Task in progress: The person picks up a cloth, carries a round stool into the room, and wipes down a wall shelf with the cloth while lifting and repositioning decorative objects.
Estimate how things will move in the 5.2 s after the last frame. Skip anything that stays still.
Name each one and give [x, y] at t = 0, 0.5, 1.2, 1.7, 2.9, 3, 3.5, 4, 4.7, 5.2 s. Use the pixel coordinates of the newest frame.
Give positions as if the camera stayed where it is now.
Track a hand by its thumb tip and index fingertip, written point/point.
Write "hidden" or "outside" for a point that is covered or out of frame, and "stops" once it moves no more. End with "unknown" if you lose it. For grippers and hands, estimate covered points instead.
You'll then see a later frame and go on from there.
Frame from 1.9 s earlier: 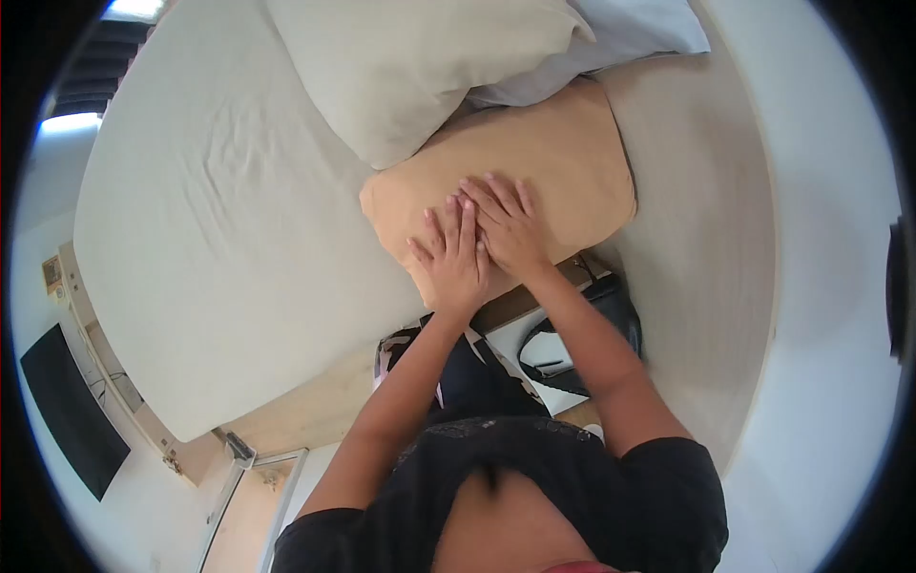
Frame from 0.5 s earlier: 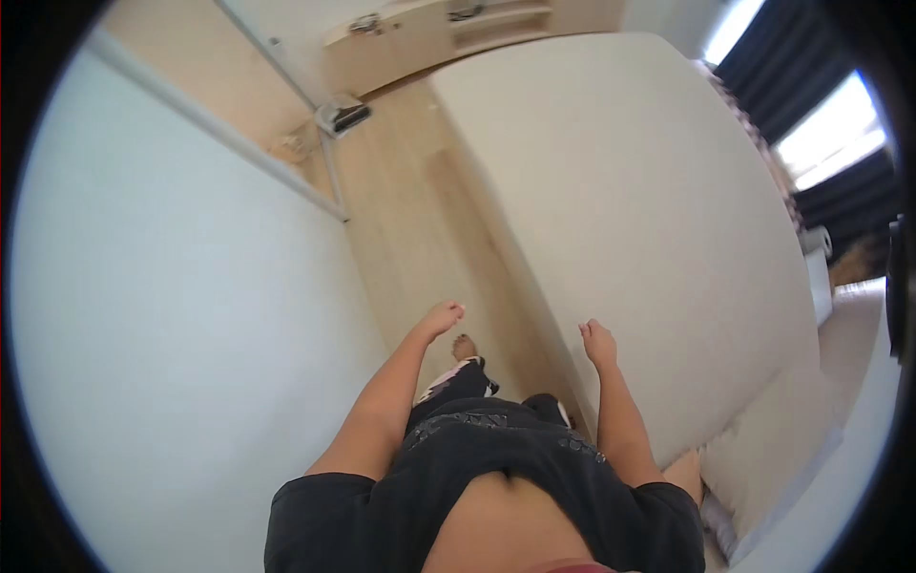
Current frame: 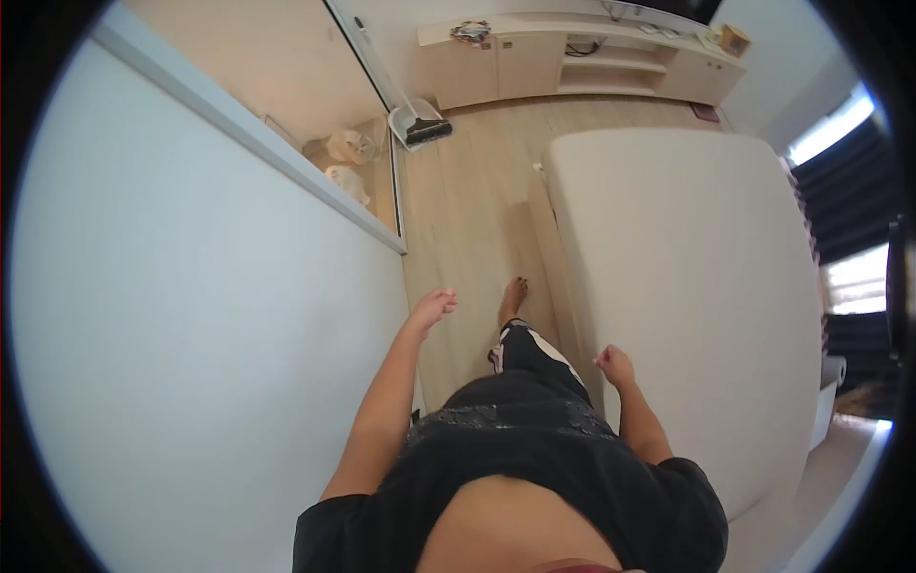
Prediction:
yellow cloth with multicolored backing: [471, 33] [471, 33] [471, 34] [499, 29] [701, 35] [701, 43] [718, 59] [740, 70] [781, 108] [782, 117]
left hand: [449, 292]/[454, 296] [414, 101]/[418, 106] [425, 40]/[427, 45] [478, 17]/[477, 24] [713, 22]/[710, 25] [705, 30]/[703, 31] [727, 48]/[732, 53] [748, 54]/[747, 58] [796, 107]/[792, 110] [792, 118]/[794, 129]
right hand: [597, 361]/[604, 360] [541, 89]/[545, 90] [462, 38]/[462, 38] [505, 22]/[509, 22] [720, 33]/[727, 35] [714, 38]/[721, 42] [726, 53]/[729, 54] [757, 67]/[756, 72] [792, 102]/[794, 110] [786, 109]/[785, 116]

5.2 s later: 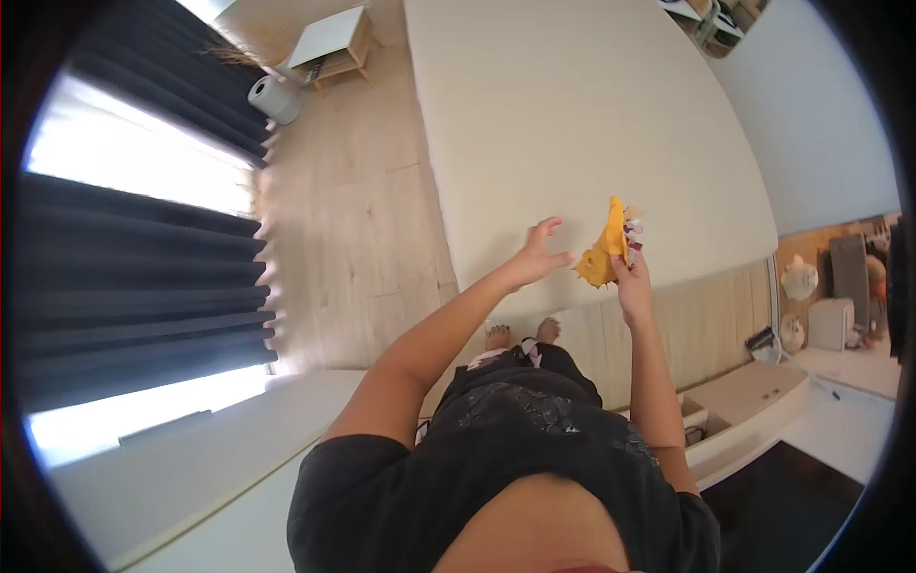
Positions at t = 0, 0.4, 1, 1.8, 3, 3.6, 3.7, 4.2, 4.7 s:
yellow cloth with multicolored backing: [610, 246] [658, 291] [756, 286] [735, 215] hidden hidden hidden hidden hidden
broom and white dustpan set: [764, 345] [764, 345] [764, 345] [764, 345] [764, 345] [773, 347] [776, 347] [774, 335] [728, 354]
framed glass door: [837, 301] [837, 301] [837, 301] [837, 301] [883, 311] [884, 335] [883, 334] [874, 324] [869, 327]
left hand: [571, 252]/[563, 230] [671, 278]/[675, 279] [781, 282]/[779, 283] [756, 213]/[748, 208] [870, 385]/[870, 389] [865, 389]/[865, 394] stops
right hand: [614, 253]/[618, 238] [701, 317]/[703, 312] [776, 359]/[772, 358] [792, 323]/[789, 326] [856, 386]/[852, 391] [832, 375]/[828, 383] [834, 369]/[832, 376] [837, 352]/[834, 359] [792, 382]/[791, 385]

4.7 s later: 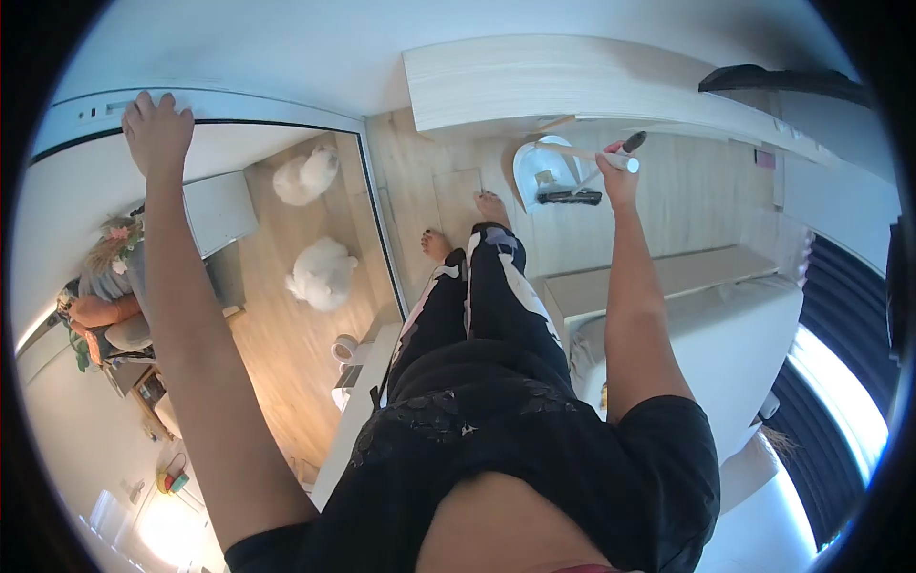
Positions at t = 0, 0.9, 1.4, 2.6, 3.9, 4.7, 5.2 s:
framed glass door: [215, 315] [180, 365] [125, 434] [280, 481] [323, 462] [306, 378] [349, 365]
left hand: [179, 110]/[165, 101] [159, 134]/[150, 113] [166, 235]/[131, 231] [246, 351]/[263, 378] [181, 331]/[202, 367] [155, 267]/[179, 301] [146, 234]/[170, 248]
right hand: [598, 155]/[608, 153] [575, 205]/[584, 195] [317, 144]/[329, 144] [188, 235]/[202, 220] [207, 341]/[210, 336] [216, 371]/[223, 360] [228, 392]/[237, 383]

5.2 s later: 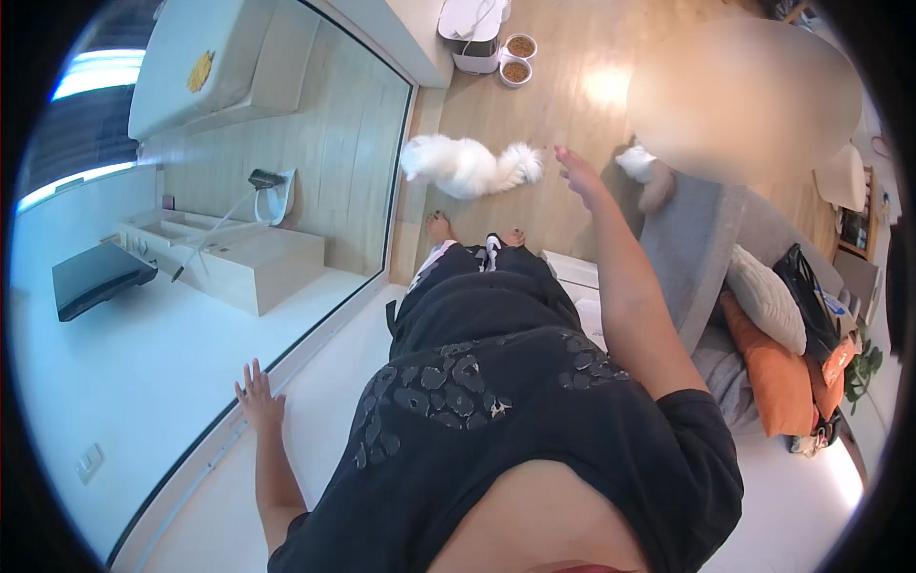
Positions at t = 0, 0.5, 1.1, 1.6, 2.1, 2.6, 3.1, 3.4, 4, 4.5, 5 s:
left hand: [284, 398]/[264, 373] [285, 412]/[267, 386] [802, 64]/[797, 60] unknown
right hand: [559, 148]/[555, 145] [556, 135]/[550, 133] [717, 62]/[703, 63] [824, 96]/[813, 93] unknown

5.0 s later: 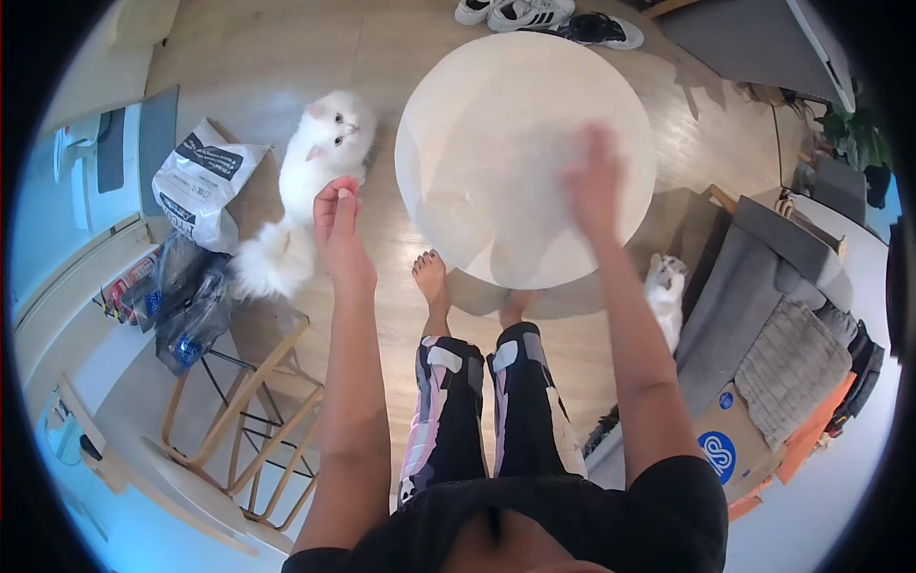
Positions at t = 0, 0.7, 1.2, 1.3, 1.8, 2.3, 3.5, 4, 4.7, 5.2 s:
round cream stool: [525, 160] [525, 160] [525, 160] [525, 160] [525, 160] [525, 160] [525, 160] [525, 160] [525, 160] [507, 156]
left hand: [345, 193]/[346, 182] [362, 255]/[362, 246] [466, 209]/[459, 198] [464, 203]/[457, 196] [412, 216]/[425, 217] [258, 273]/[227, 262] [323, 202]/[322, 200] [369, 183]/[365, 179] [381, 200]/[344, 194] [389, 148]/[360, 134]
right hand: [555, 169]/[584, 129] [507, 181]/[524, 143] [487, 136]/[488, 134] [483, 137]/[485, 135] [437, 243]/[439, 222] [519, 207]/[548, 175] [395, 215]/[383, 183] [446, 267]/[426, 245] [652, 192]/[665, 171] [642, 167]/[660, 146]

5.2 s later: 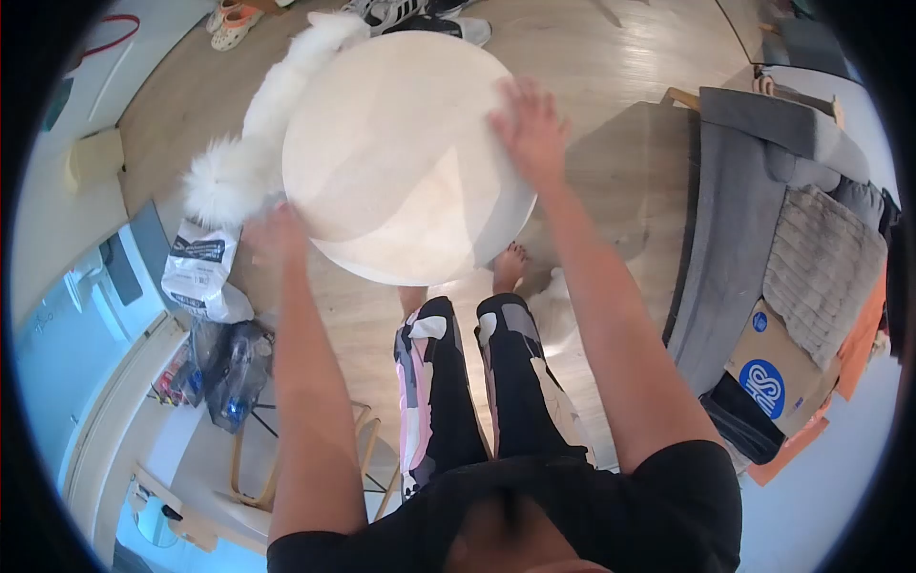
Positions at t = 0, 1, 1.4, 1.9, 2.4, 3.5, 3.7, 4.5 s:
round cream stool: [411, 158] [555, 371] [622, 533] [590, 556] [587, 556] [643, 522] [653, 513] [666, 474]
left hand: [289, 209]/[267, 208] [412, 451]/[392, 365] outside/[646, 547] [644, 562]/[633, 547] [634, 561]/[627, 550] [664, 531]/[660, 524] [671, 519]/[667, 513] [676, 480]/[675, 472]
right hand: [496, 119]/[511, 85] [677, 449]/[659, 429] outside/[600, 569] outside outside [636, 541]/[627, 538] [651, 531]/[642, 528] [671, 489]/[667, 487]

